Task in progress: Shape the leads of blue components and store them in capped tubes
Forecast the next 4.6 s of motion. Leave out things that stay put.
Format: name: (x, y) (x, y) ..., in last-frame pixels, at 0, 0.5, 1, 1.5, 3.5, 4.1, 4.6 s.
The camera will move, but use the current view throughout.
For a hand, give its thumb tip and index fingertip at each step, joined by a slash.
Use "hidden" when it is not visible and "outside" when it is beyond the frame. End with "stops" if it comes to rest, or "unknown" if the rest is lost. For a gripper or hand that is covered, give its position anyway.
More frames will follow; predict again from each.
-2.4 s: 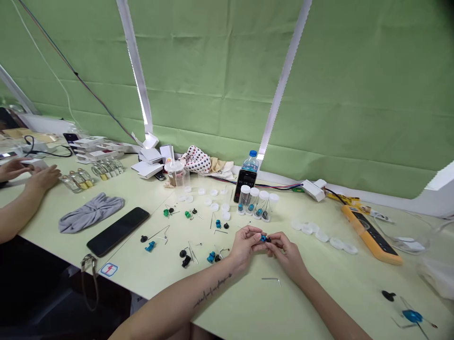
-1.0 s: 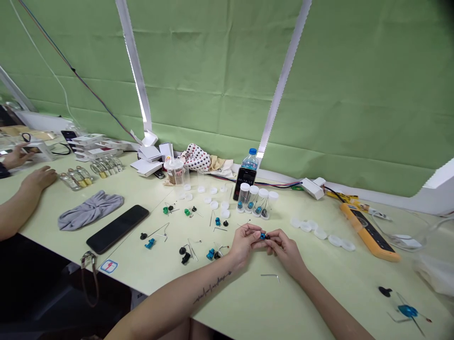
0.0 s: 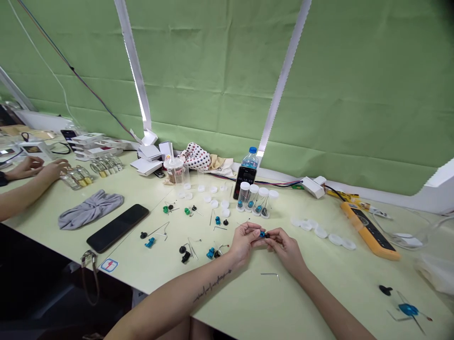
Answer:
right hand: (269, 239)/(269, 238) (269, 238)/(268, 239) (269, 240)/(269, 236) (269, 239)/(268, 238) (275, 175)/(263, 171) (284, 233)/(278, 227) (267, 246)/(267, 233)

